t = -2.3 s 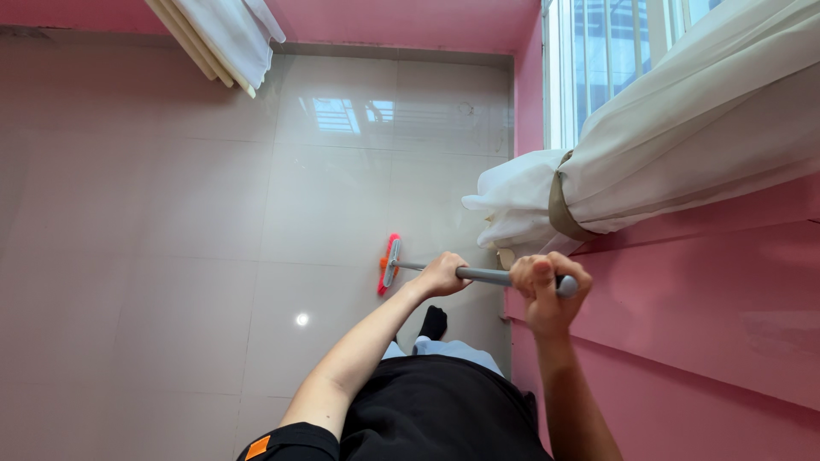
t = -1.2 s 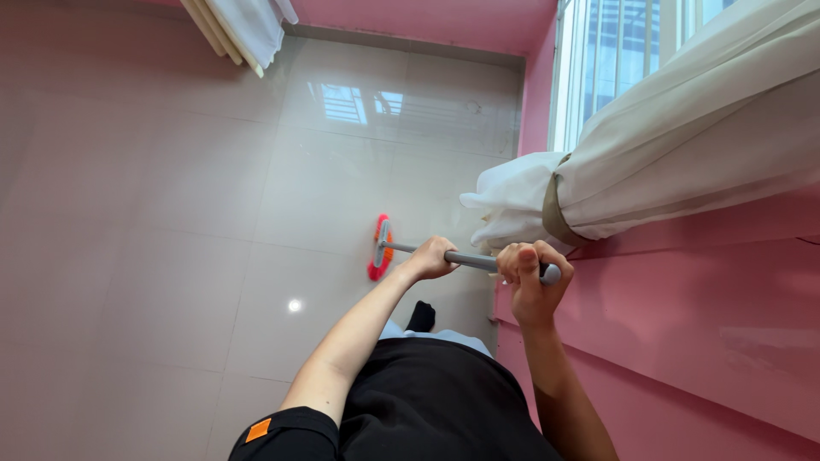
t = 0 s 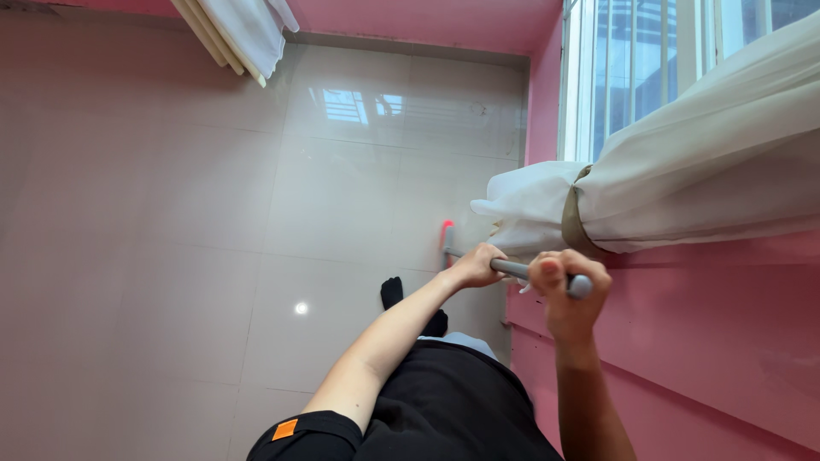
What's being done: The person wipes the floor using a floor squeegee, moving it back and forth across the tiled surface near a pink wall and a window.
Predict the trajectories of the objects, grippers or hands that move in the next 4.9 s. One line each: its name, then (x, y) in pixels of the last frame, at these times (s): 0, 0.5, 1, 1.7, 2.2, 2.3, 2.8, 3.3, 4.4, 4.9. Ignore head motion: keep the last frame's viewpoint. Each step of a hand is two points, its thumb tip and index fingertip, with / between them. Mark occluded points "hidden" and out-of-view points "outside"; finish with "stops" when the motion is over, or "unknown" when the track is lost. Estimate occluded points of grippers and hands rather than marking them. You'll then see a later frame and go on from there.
red-headed floor squeegee with gray handle: (482, 261) (410, 236) (494, 230) (446, 210) (446, 201) (457, 199) (467, 195) (423, 191) (488, 181) (474, 165)
left hand: (504, 273)/(502, 272) (434, 245)/(429, 251) (514, 250)/(510, 248) (472, 231)/(465, 235) (476, 222)/(470, 225) (486, 223)/(479, 225) (485, 222)/(482, 221) (447, 214)/(440, 217) (498, 210)/(490, 210) (500, 191)/(489, 194)
right hand: (541, 258)/(555, 288) (510, 223)/(503, 253) (512, 195)/(518, 226) (533, 177)/(525, 212) (548, 154)/(535, 196) (537, 151)/(533, 197) (478, 156)/(488, 189) (517, 158)/(505, 191) (511, 135)/(513, 151) (580, 96)/(570, 136)

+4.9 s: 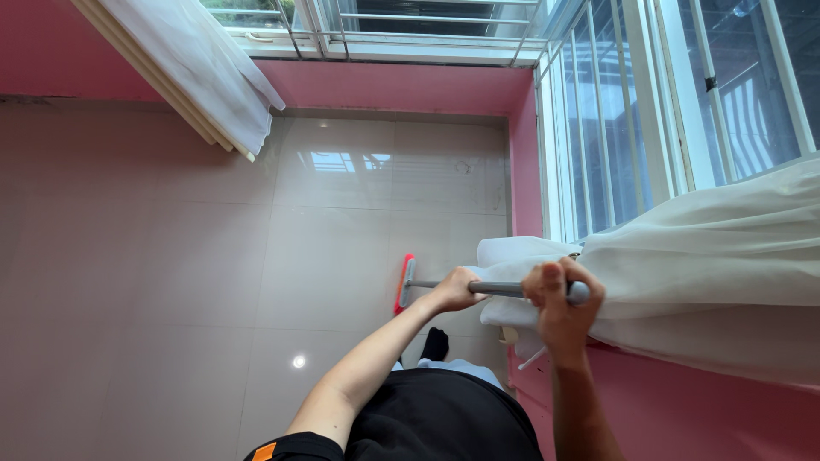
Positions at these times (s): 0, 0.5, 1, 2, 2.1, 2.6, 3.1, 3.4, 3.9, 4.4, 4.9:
red-headed floor squeegee with gray handle: (457, 286) (523, 293) (458, 264) (494, 231) (482, 225) (420, 212) (465, 205) (470, 215) (407, 198) (443, 187) (476, 185)
left hand: (487, 291)/(476, 293) (522, 292)/(524, 286) (478, 272)/(469, 275) (507, 247)/(504, 245) (499, 246)/(490, 246) (443, 230)/(433, 234) (495, 229)/(491, 230) (489, 237)/(491, 229) (436, 222)/(427, 226) (475, 212)/(465, 217) (495, 212)/(493, 213)
right hand: (552, 261)/(547, 291) (500, 271)/(514, 286) (552, 237)/(550, 264) (479, 196)/(493, 217) (487, 191)/(500, 212) (510, 174)/(506, 202) (528, 143)/(532, 179) (439, 177)/(458, 192) (467, 153)/(470, 185) (516, 119)/(513, 160) (484, 138)/(489, 162)

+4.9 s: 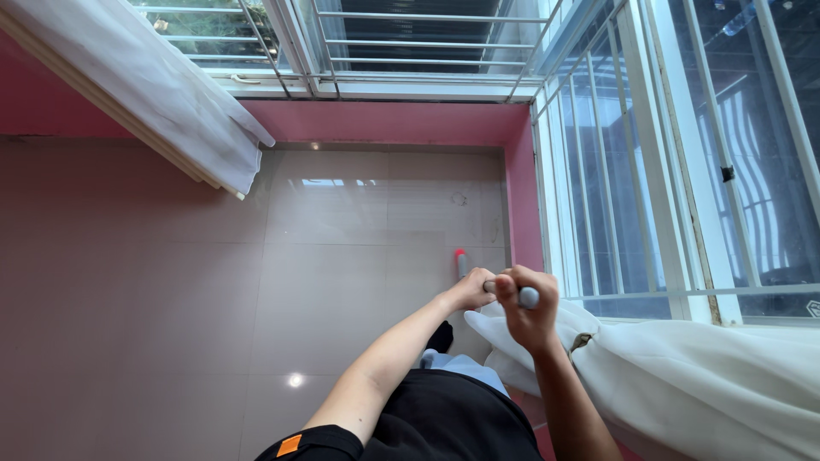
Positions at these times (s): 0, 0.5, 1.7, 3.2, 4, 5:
red-headed floor squeegee with gray handle: (484, 286) (434, 280) (479, 257) (466, 227) (503, 212) (456, 198)
left hand: (503, 296)/(500, 295) (456, 284)/(445, 291) (495, 265)/(485, 270) (485, 239)/(474, 246) (522, 230)/(511, 236) (484, 217)/(472, 224)
right hand: (498, 275)/(504, 293) (525, 259)/(519, 285) (563, 226)/(559, 255) (569, 179)/(556, 213) (550, 155)/(552, 193) (570, 137)/(556, 172)

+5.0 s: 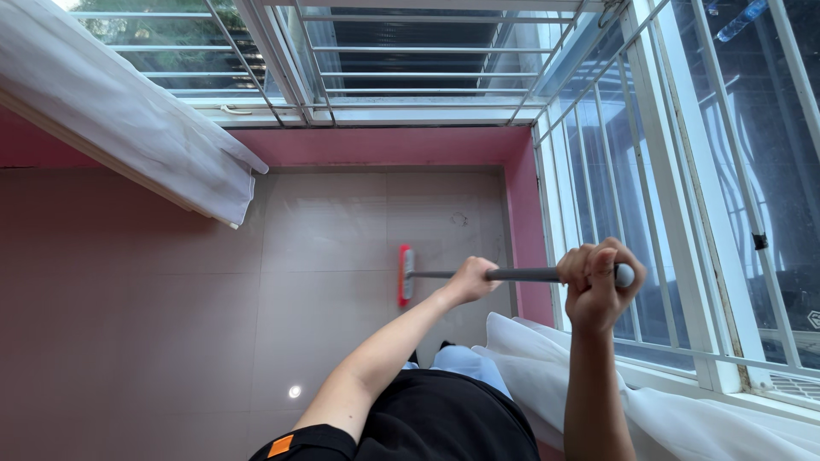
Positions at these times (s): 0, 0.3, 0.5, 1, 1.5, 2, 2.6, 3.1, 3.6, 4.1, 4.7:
red-headed floor squeegee with gray handle: (474, 274) (497, 267) (491, 261) (466, 257) (516, 250) (508, 247) (452, 245) (511, 220) (466, 214) (429, 211) (422, 197)
left hand: (499, 277)/(487, 285) (515, 274)/(509, 276) (510, 269)/(501, 272) (485, 264)/(474, 273) (532, 260)/(523, 267) (521, 257)/(513, 263) (474, 243)/(465, 253) (532, 226)/(519, 235) (486, 222)/(473, 232) (451, 217)/(438, 228) (454, 201)/(444, 212)
right hand: (612, 251)/(593, 279) (546, 238)/(546, 265) (550, 230)/(550, 261) (591, 221)/(576, 252) (644, 205)/(628, 240) (595, 212)/(584, 215) (565, 177)/(556, 206) (574, 171)/(578, 203) (542, 158)/(542, 189) (502, 144)/(500, 175) (490, 112)/(495, 147)

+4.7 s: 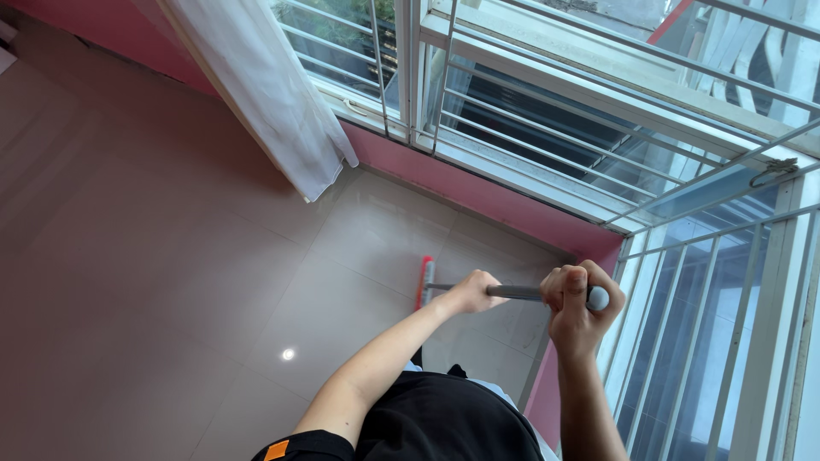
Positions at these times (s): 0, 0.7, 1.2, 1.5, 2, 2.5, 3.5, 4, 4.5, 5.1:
red-headed floor squeegee with gray handle: (475, 289) (424, 272) (419, 258) (440, 246) (397, 244) (379, 245) (430, 222) (406, 234) (430, 200) (363, 228)
left hand: (506, 296)/(491, 301) (457, 279)/(442, 286) (457, 262)/(444, 271) (471, 254)/(458, 258) (431, 246)/(420, 256) (409, 242)/(399, 254) (448, 219)/(441, 231) (427, 224)/(420, 238) (444, 198)/(440, 196) (392, 221)/(386, 235)
right hand: (580, 271)/(570, 300) (497, 246)/(493, 274) (495, 214)/(494, 247) (451, 213)/(471, 241) (435, 191)/(447, 219) (428, 175)/(439, 202) (462, 164)/(479, 188) (459, 152)/(467, 179) (416, 174)/(436, 187) (395, 140)/(411, 166)

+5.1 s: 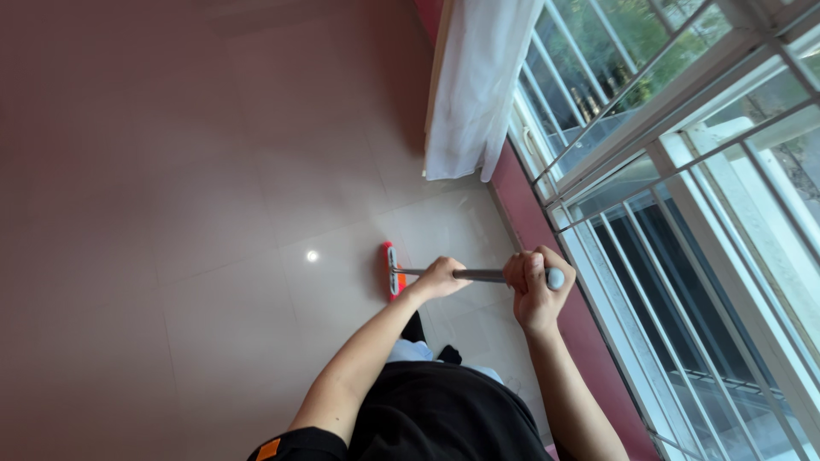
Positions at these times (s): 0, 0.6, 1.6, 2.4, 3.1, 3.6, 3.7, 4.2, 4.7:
red-headed floor squeegee with gray handle: (443, 273) (468, 246) (403, 236) (453, 212) (418, 205) (483, 186) (484, 192) (451, 191) (442, 184)
left hand: (471, 277)/(456, 282) (504, 257)/(491, 262) (433, 246)/(422, 254) (486, 231)/(475, 235) (442, 217)/(432, 226) (502, 203)/(495, 208) (503, 206)/(498, 209) (479, 203)/(469, 212) (469, 194)/(459, 204)
right hand: (538, 253)/(531, 280) (563, 201)/(555, 238) (487, 192)/(484, 220) (488, 170)/(497, 199) (502, 130)/(504, 167) (471, 153)/(480, 169) (455, 165)/(465, 178) (511, 118)/(521, 148) (520, 95)/(520, 129)

